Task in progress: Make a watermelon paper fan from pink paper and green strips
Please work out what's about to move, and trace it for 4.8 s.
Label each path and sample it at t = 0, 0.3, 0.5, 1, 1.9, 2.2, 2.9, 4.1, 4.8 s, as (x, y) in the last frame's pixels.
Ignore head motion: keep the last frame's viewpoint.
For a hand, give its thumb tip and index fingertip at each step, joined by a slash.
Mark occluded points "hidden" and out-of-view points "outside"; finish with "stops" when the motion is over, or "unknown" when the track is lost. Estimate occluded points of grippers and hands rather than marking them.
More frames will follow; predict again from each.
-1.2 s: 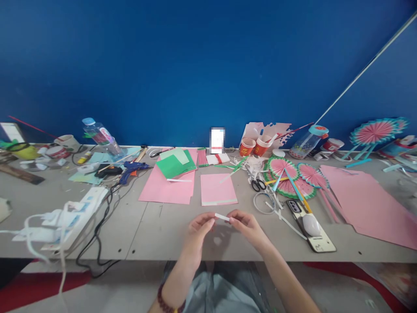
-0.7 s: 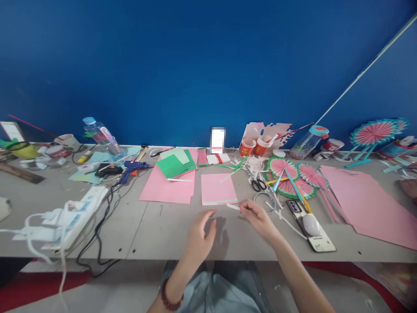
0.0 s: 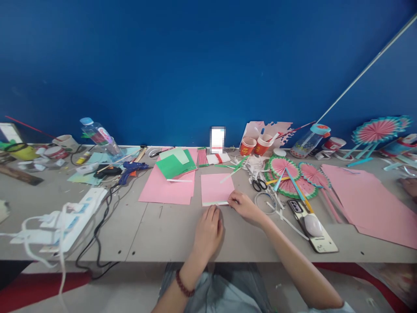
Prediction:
right hand: (229, 201)/(230, 207) (229, 201)/(229, 207) (229, 201)/(229, 206) (229, 200)/(228, 206) (228, 200)/(228, 206) (229, 200)/(228, 205) (229, 201)/(228, 205) (237, 212)/(230, 201) (241, 211)/(237, 204)

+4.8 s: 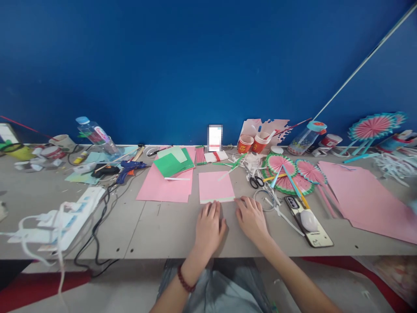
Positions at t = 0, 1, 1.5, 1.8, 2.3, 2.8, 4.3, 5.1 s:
left hand: (221, 219)/(222, 204) (201, 203)/(202, 201) (204, 203)/(199, 196) (205, 205)/(201, 197) (203, 204)/(201, 197) (203, 208)/(204, 197) (205, 204)/(200, 196) (203, 205)/(199, 192)
right hand: (239, 208)/(235, 201) (224, 212)/(218, 203) (222, 212)/(217, 203) (216, 206)/(214, 204) (210, 205)/(204, 205) stops

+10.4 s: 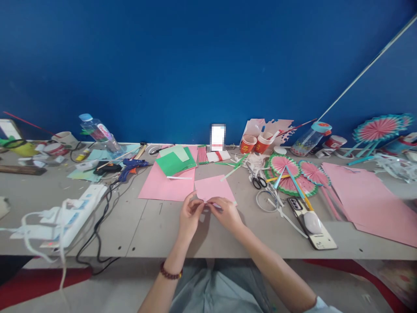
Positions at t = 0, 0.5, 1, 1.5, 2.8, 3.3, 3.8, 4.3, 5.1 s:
small pink paper square: (214, 190) (216, 191) (214, 187) (213, 187) (210, 187) (211, 185) (205, 189) (205, 189) (201, 191)
left hand: (204, 203)/(197, 193) (205, 204)/(198, 194) (206, 206)/(202, 195) (208, 207)/(203, 195) (200, 202)/(196, 194) (193, 203)/(192, 199) (208, 203)/(208, 206) (207, 204)/(207, 205) (210, 207)/(211, 208)
right hand: (210, 204)/(206, 204) (210, 204)/(205, 205) (211, 206)/(207, 206) (212, 206)/(209, 208) (217, 201)/(219, 192) (224, 197)/(220, 199) (215, 203)/(211, 205) (213, 204)/(210, 204) (215, 205)/(211, 207)

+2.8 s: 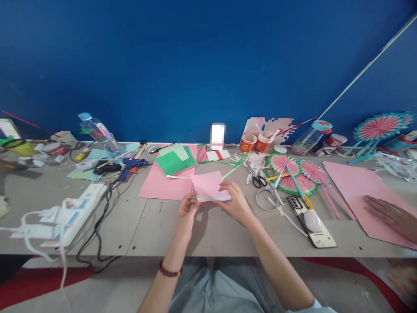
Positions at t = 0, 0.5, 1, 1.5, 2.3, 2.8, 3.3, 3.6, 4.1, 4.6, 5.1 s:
small pink paper square: (210, 186) (211, 183) (206, 188) (205, 188) (202, 189) (203, 188) (202, 190) (203, 189) (204, 189) (203, 185) (216, 156)
left hand: (200, 201)/(196, 193) (193, 202)/(192, 198) (208, 202)/(208, 205) (207, 203)/(207, 204) (210, 206)/(211, 207) (208, 205)/(209, 205) (209, 206)/(210, 205) (210, 206)/(211, 204) (206, 202)/(205, 202) (203, 199)/(202, 199) (216, 172)/(215, 175)
right hand: (217, 200)/(219, 191) (224, 196)/(220, 197) (215, 202)/(211, 204) (213, 203)/(210, 203) (215, 204)/(211, 206) (217, 200)/(213, 202) (213, 202)/(211, 204) (215, 199)/(214, 202) (256, 177)/(258, 178) (232, 188)/(229, 184) (244, 164)/(237, 161)

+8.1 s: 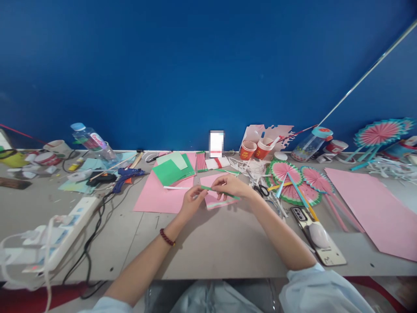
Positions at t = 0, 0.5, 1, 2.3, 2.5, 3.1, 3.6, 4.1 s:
green paper strip: (216, 190) (212, 190) (215, 203) (213, 207) stops
left hand: (206, 190)/(208, 193) (205, 191)/(207, 196) (207, 199)/(210, 198) (208, 202)/(211, 198) (209, 203)/(211, 198) (209, 206)/(213, 198) (208, 206)/(213, 197) (213, 206)/(212, 196)
right hand: (211, 190)/(212, 191) (213, 190)/(214, 192) (220, 201)/(220, 204) (220, 205)/(219, 208) stops

